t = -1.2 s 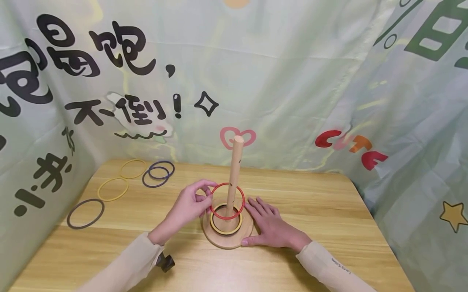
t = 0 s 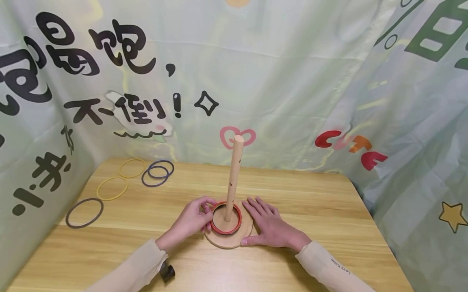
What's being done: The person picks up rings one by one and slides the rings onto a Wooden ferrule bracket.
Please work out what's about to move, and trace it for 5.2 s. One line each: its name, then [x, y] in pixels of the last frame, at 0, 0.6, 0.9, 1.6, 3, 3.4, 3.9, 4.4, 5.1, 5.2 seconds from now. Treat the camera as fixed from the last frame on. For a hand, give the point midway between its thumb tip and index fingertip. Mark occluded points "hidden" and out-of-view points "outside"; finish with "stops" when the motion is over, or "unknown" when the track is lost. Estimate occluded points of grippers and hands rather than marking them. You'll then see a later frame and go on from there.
blue ring: [161, 170] [161, 170] [161, 170] [161, 170] [164, 168] [181, 177] [195, 185] [201, 169] [235, 151] [236, 153]
left hand: [218, 212] [218, 211] [209, 208] [167, 180] [167, 166] [178, 170] [186, 174] [189, 156] [221, 139] [222, 141]

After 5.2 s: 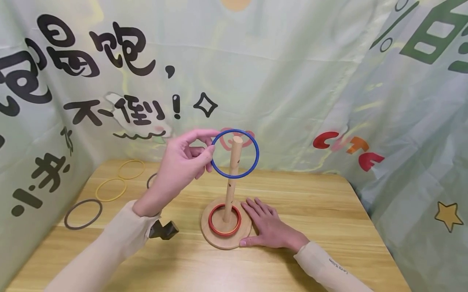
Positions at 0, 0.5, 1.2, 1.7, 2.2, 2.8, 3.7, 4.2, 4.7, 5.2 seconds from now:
blue ring: [235, 153] [232, 170] [224, 197] [225, 213] [225, 216] stops
blue ring: [159, 182] [159, 182] [159, 182] [159, 182] [159, 182] [159, 182] [159, 182] [161, 183] [176, 190] [192, 205]
left hand: [221, 142] [221, 158] [216, 187] [218, 206] [218, 210] [216, 210] [174, 191] [167, 196] [179, 201] [187, 196]

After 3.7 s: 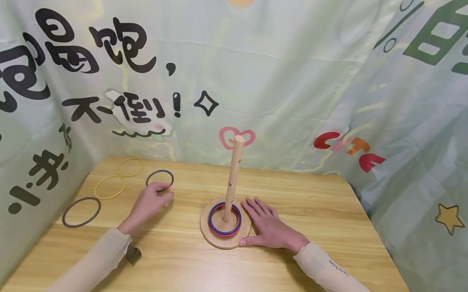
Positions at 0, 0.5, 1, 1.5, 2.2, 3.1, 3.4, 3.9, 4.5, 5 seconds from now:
blue ring: [159, 180] [161, 182] [175, 190] [192, 205] [216, 186] [234, 167] [233, 184] [229, 206] [227, 215] [226, 217]
left hand: [174, 190] [167, 195] [178, 200] [187, 195] [206, 170] [225, 156] [225, 172] [223, 196] [222, 207] [221, 209]

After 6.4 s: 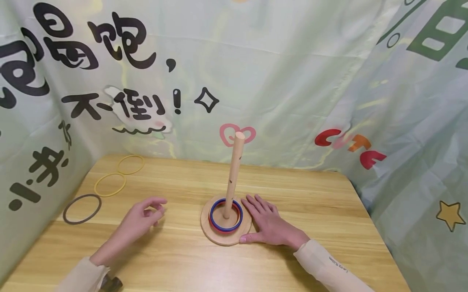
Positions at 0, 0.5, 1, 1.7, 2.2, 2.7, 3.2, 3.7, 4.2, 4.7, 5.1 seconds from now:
dark blue ring: [82, 208] [82, 208] [82, 208] [91, 210] [118, 209] [140, 214] [163, 210] [181, 198] [198, 168] [226, 147] [239, 151]
left hand: [168, 207] [121, 206] [107, 208] [101, 220] [125, 215] [139, 203] [156, 197] [172, 186] [184, 155] [209, 134] [225, 138]

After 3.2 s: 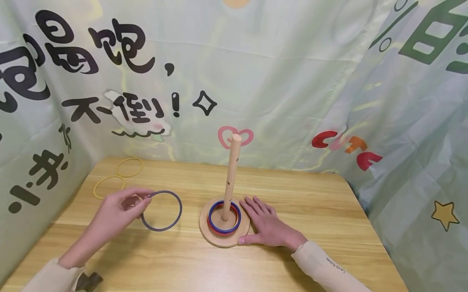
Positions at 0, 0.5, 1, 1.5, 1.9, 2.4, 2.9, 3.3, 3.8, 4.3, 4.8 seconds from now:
dark blue ring: [161, 211] [178, 198] [196, 168] [222, 147] [235, 151] [232, 167] [229, 185] [227, 198] [226, 209] [225, 213] [225, 214]
left hand: [155, 199] [170, 187] [182, 157] [206, 136] [222, 140] [222, 157] [220, 176] [218, 189] [218, 200] [217, 206] [217, 207]

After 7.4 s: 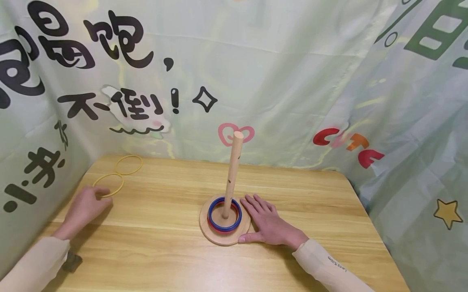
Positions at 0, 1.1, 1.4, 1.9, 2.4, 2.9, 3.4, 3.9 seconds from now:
yellow ring: [108, 185] [134, 195] [142, 196] [164, 196] [186, 180] [224, 158] [239, 150] [235, 170]
left hand: [112, 197] [137, 198] [144, 196] [153, 189] [176, 169] [209, 146] [224, 139] [224, 159]

